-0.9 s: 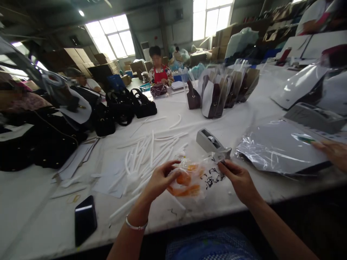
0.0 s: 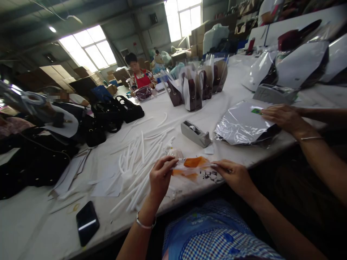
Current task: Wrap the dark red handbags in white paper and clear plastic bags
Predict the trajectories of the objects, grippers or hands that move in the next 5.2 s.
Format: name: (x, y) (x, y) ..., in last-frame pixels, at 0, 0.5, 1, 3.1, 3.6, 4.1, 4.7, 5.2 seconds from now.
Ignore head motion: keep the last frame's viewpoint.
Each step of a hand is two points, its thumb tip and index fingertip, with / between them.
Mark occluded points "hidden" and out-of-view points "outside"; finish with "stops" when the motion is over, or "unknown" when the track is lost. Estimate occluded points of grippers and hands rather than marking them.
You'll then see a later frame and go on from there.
small plastic bag with orange tape: (194, 170) (200, 166) (210, 172) (193, 152) (196, 158) (184, 156) (182, 157) (179, 154)
bundle of paper tags: (175, 154) (175, 154) (175, 154) hidden hidden (178, 162) (179, 159) (177, 158)
left hand: (172, 165)/(177, 159) (171, 169)/(173, 160) (201, 173)/(206, 167) unknown
right hand: (212, 165)/(210, 163) (226, 161)/(225, 161) (222, 167)/(217, 163) (198, 163)/(196, 153) (201, 161)/(196, 155) (194, 165)/(193, 154) (196, 152)/(194, 151) (187, 165)/(184, 159)

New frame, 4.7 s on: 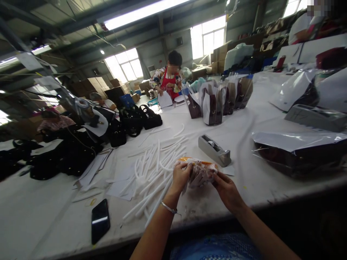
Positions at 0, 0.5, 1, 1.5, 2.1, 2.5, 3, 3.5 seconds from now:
small plastic bag with orange tape: (200, 173) (196, 169) (203, 171) (219, 166) (219, 166) (220, 168) (223, 168) (211, 165)
bundle of paper tags: (198, 176) (195, 173) (201, 174) (215, 170) (218, 169) (220, 173) (220, 170) (211, 167)
left hand: (193, 165)/(193, 167) (185, 157)/(186, 158) (192, 164)/(191, 153) (196, 164)/(196, 162) (205, 181)/(206, 172) (216, 173)/(217, 177) (211, 156)/(208, 153) (191, 140)/(193, 143)
right hand: (217, 171)/(213, 168) (205, 183)/(202, 175) (219, 171)/(217, 165) (237, 169)/(236, 163) (239, 175)/(236, 168) (236, 179)/(235, 170) (242, 177)/(241, 169) (237, 161)/(238, 156)

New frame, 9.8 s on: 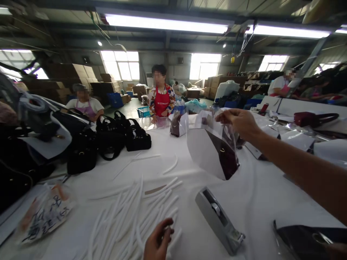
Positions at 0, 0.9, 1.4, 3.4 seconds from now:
dark red handbag in white paper and clear plastic: (214, 152) outside outside outside

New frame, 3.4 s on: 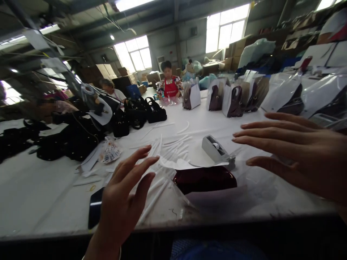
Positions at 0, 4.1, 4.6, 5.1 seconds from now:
dark red handbag in white paper and clear plastic: (205, 183) (200, 169) (200, 186) (200, 181)
left hand: (150, 175)/(155, 159) (128, 170)/(128, 168) (131, 172)/(129, 155) (172, 167)/(171, 151)

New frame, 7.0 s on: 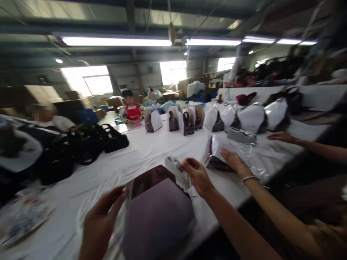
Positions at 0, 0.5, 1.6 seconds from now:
dark red handbag in white paper and clear plastic: (158, 213) (162, 208) (158, 224)
right hand: (185, 163)/(186, 162) (191, 160)/(193, 159) (199, 193)/(195, 186)

